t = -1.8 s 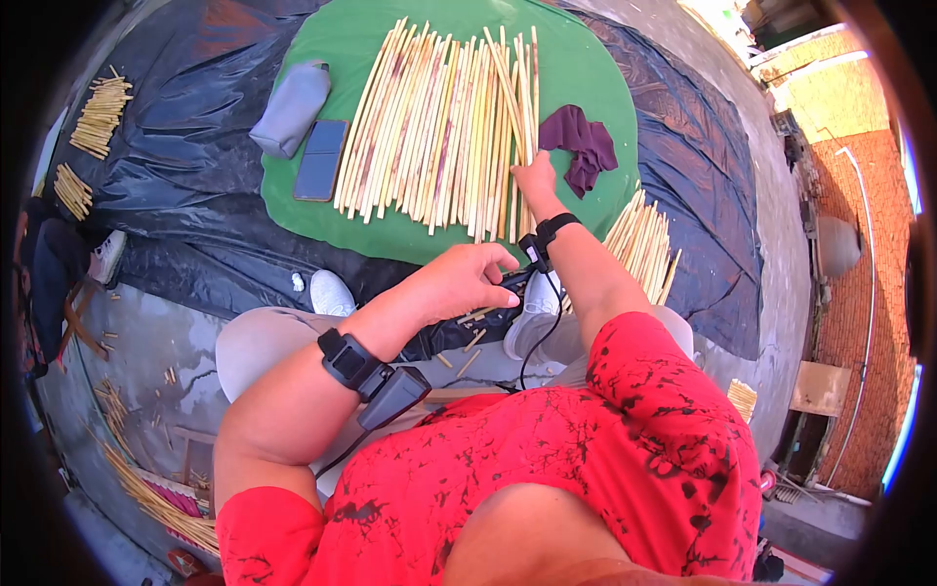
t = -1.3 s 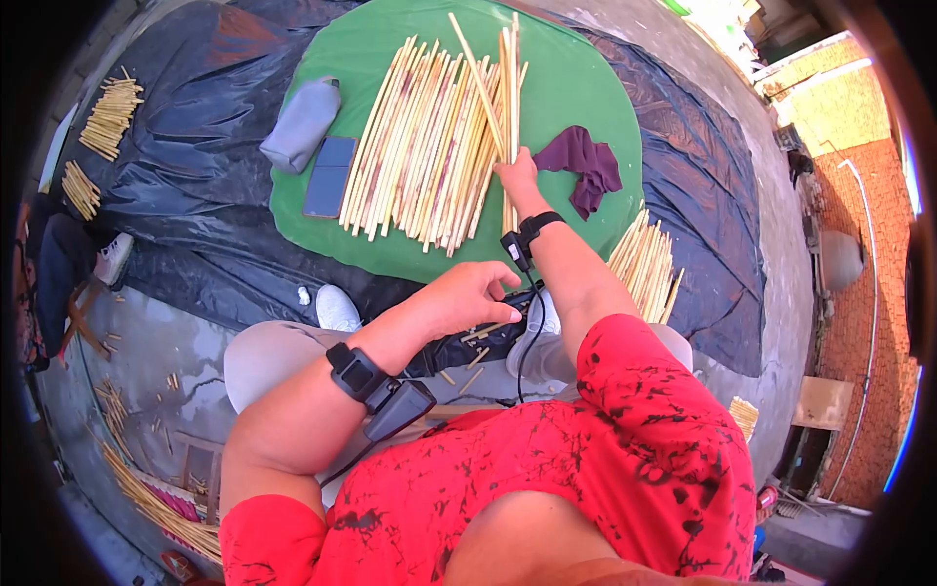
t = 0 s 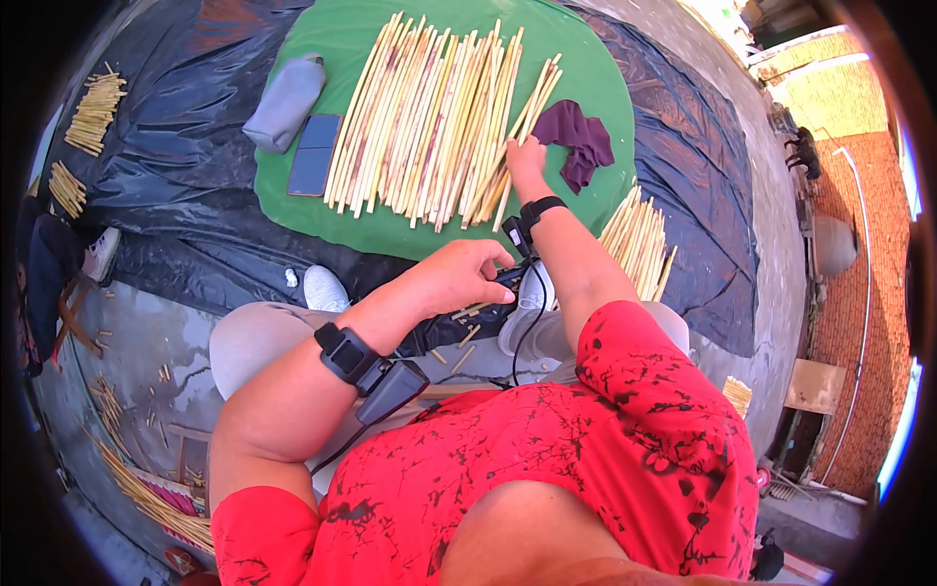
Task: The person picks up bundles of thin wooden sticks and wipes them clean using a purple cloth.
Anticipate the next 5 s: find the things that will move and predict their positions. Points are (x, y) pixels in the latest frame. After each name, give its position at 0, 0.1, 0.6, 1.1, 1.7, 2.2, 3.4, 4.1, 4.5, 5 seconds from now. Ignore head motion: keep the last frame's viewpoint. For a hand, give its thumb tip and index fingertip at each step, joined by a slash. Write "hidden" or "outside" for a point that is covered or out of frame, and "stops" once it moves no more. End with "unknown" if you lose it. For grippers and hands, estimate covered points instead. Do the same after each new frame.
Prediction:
bundle of thin wooden sticks: (523, 135) (519, 135) (507, 129) (507, 125) hidden hidden hidden hidden hidden hidden
left hand: (506, 297)/(505, 262) (508, 297)/(505, 262) (508, 299)/(507, 264) (516, 301)/(514, 266) (508, 296)/(507, 261) (493, 300)/(492, 260) (493, 301)/(492, 257) (499, 301)/(498, 256) (492, 299)/(489, 255) (482, 305)/(481, 260)
right hand: (510, 139)/(530, 133) (500, 139)/(523, 134) (477, 152)/(503, 128) (478, 135)/(505, 116) (426, 147)/(446, 114) (413, 157)/(437, 120) (442, 151)/(476, 127) (415, 161)/(442, 122) (387, 170)/(410, 131) (482, 158)/(513, 139)

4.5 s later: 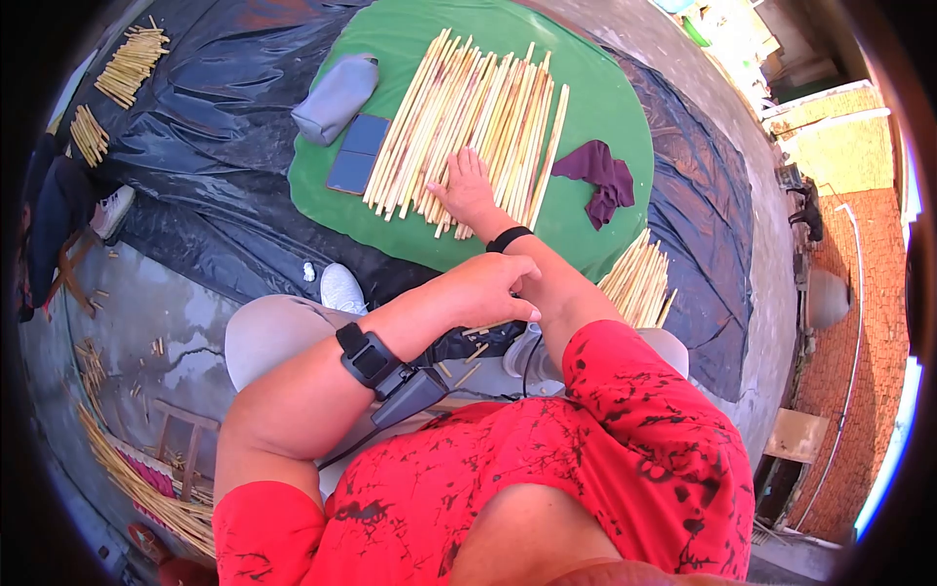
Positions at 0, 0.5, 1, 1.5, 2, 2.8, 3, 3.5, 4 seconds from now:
left hand: (534, 312)/(532, 273) (526, 316)/(526, 276) (532, 318)/(532, 279) (529, 317)/(529, 276) (523, 313)/(524, 269) (517, 322)/(513, 279) (517, 322)/(517, 278) (510, 317)/(512, 275) (488, 239)/(492, 224)
right hand: (430, 180)/(456, 148) (518, 183)/(548, 171) (497, 174)/(519, 154) (472, 174)/(498, 153) (429, 186)/(451, 152) (424, 239)/(423, 197) (427, 215)/(430, 177) (389, 222)/(385, 182) (574, 97)/(579, 95)

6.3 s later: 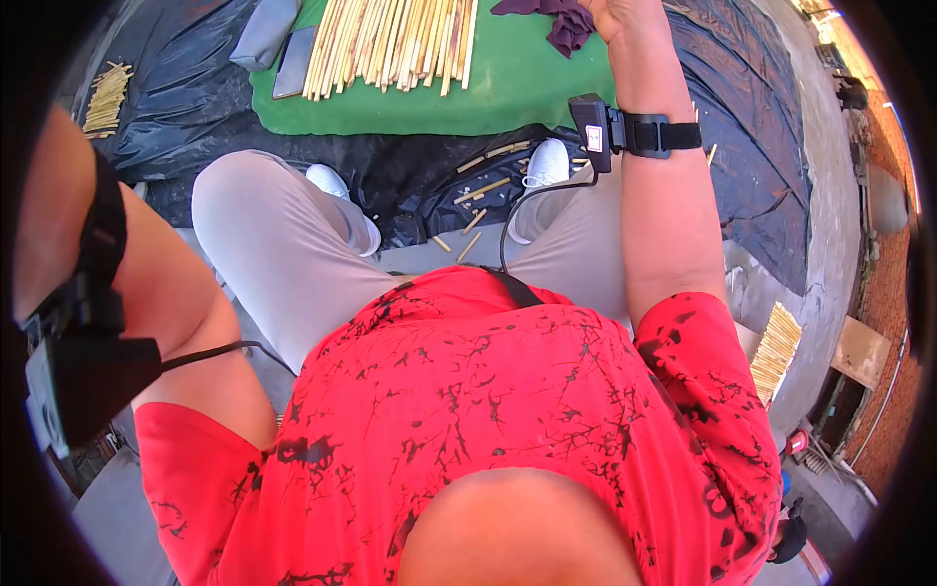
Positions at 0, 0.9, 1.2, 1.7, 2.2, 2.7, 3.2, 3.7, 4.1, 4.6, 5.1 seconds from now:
purple cloth: (558, 16) (558, 16) outside outside outside stops
right hand: outside (587, 9)/(612, 18) (573, 4)/(597, 5) outside (411, 51)/(443, 6) (441, 85)/(455, 14) (449, 73)/(469, 14) (426, 69)/(442, 15) (409, 78)/(416, 19) (396, 78)/(404, 15) (369, 79)/(372, 14)

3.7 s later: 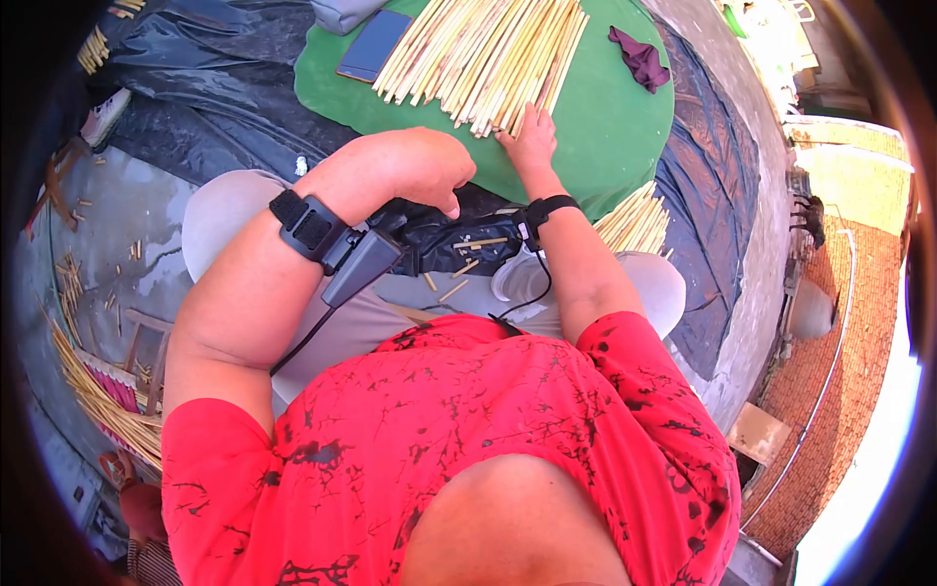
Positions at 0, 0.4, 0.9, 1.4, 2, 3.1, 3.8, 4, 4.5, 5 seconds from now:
left hand: (444, 209)/(447, 182) (444, 209)/(447, 182) (440, 216)/(441, 189) (441, 224)/(440, 197) (439, 221)/(433, 195) (441, 215)/(431, 195) (437, 215)/(430, 194) (437, 216)/(430, 195) (438, 215)/(429, 190) (444, 222)/(438, 192)
right hand: (497, 135)/(529, 100) (483, 138)/(513, 95) (474, 133)/(507, 87) (454, 124)/(485, 73) (450, 106)/(479, 71) (442, 91)/(448, 66) (391, 118)/(384, 85) (390, 114)/(387, 81) (396, 139)/(387, 108) (392, 135)/(384, 104)

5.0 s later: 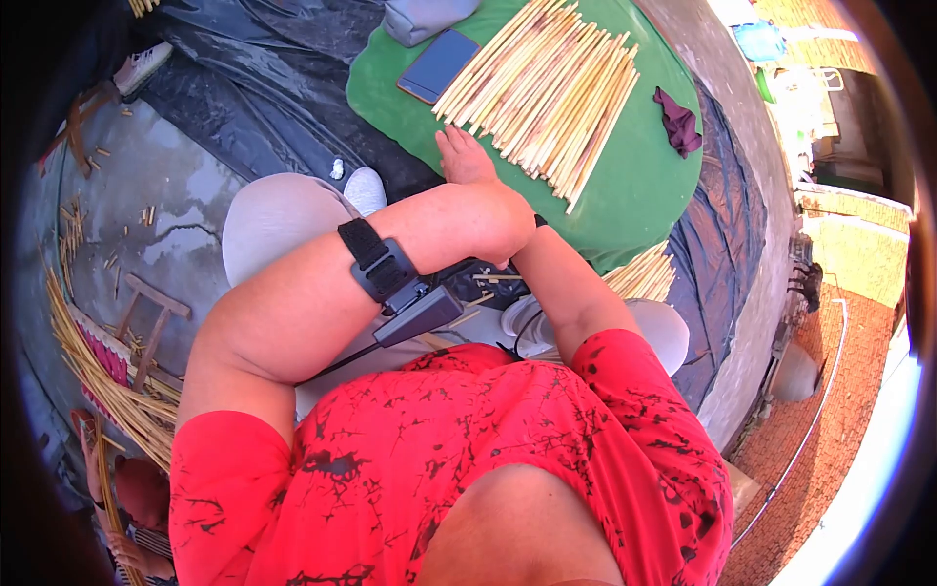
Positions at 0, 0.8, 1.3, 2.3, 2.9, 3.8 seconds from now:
left hand: (492, 265)/(489, 234) (494, 258)/(489, 238) (492, 258)/(487, 239) (495, 251)/(490, 230) (479, 227)/(482, 201) (533, 170)/(532, 130)
right hand: (441, 161)/(439, 128) (438, 152)/(434, 121) (424, 141)/(423, 109) (528, 114)/(534, 104) (767, 225)/(761, 209) (741, 226)/(733, 214)

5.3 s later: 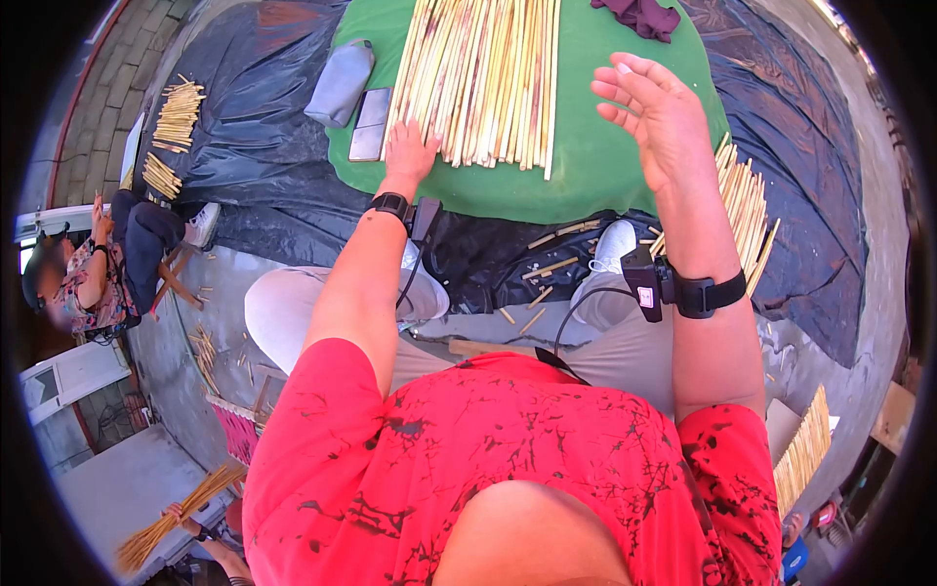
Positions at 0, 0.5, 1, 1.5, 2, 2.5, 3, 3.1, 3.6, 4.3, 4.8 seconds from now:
purple cloth: (640, 15) (640, 15) (640, 15) (640, 15) (640, 15) (640, 15) (640, 15) (640, 15) (640, 15) (640, 15) (622, 9)
bundle of thin wooden sticks: hidden hidden hidden hidden (525, 52) (535, 27) (603, 97) (596, 98) (569, 116) (388, 100) (387, 94)
left hand: (441, 133)/(411, 112) (453, 137)/(422, 113) (514, 87)/(484, 68) (551, 106)/(533, 72) (541, 98)/(526, 86) (544, 66)/(534, 64) (587, 166)/(594, 158) (577, 172)/(589, 160) (562, 189)/(577, 182) (414, 109)/(422, 109) (412, 113)/(420, 113)
right hand: (623, 60)/(611, 57) (622, 60)/(612, 55) (648, 63)/(638, 57) (639, 79)/(622, 70) (625, 85)/(609, 76) (614, 83)/(600, 78) (593, 79)/(591, 64) (585, 84)/(586, 67) (563, 98)/(566, 80) (650, 39)/(665, 32) (635, 37)/(638, 36)

